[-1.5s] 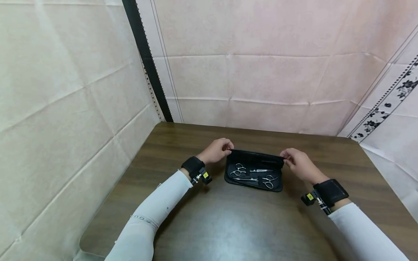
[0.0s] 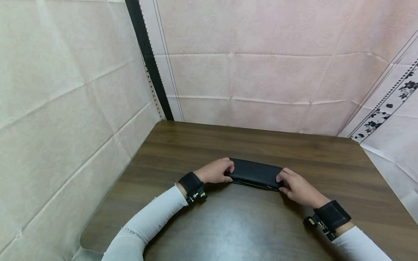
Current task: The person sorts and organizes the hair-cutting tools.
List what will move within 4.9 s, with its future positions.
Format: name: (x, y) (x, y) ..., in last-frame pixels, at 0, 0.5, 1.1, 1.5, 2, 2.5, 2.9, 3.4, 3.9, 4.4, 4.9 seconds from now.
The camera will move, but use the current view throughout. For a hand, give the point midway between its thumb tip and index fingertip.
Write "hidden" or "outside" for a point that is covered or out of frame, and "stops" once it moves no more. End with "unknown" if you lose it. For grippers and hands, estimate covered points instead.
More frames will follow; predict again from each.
left hand: (231, 177) (239, 179) (239, 175) (239, 175) (239, 176) (231, 158) (225, 159) (225, 157) (223, 158) stops
right hand: (277, 185) (272, 187) (271, 181) (271, 181) (268, 181) (263, 175) stops

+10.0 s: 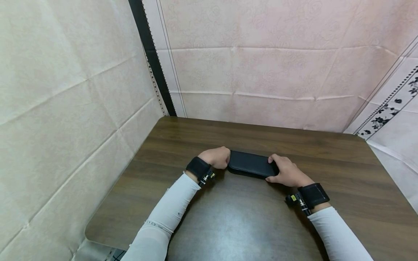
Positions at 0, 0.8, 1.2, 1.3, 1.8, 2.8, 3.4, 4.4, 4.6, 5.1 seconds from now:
left hand: (221, 164) (222, 168) (230, 152) (236, 150) (238, 159) (252, 186) (250, 187) stops
right hand: (266, 170) (266, 170) (267, 170) (269, 170) (275, 162) (268, 169) (264, 204) (265, 204) stops

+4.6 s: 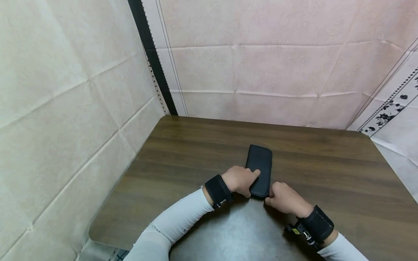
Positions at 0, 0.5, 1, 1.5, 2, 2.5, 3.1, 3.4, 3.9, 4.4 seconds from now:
right hand: (270, 203) (270, 202) (271, 200) (271, 198) (271, 195) (272, 194) (272, 192) (272, 191) stops

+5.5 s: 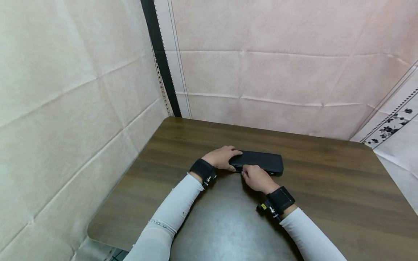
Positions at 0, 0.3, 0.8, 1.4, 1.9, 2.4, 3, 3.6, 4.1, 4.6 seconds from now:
right hand: (240, 175) (241, 176) (242, 176) (242, 176) (244, 176) (245, 177) (246, 177) (247, 177) stops

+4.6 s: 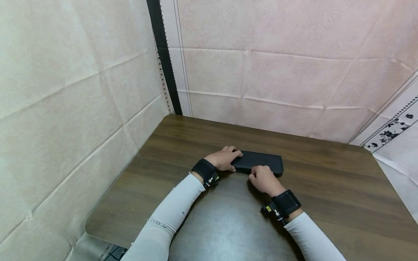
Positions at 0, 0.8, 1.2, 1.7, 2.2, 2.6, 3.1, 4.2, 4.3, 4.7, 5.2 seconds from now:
right hand: (250, 179) (253, 179) (253, 180) (253, 180) (254, 179) (257, 180) stops

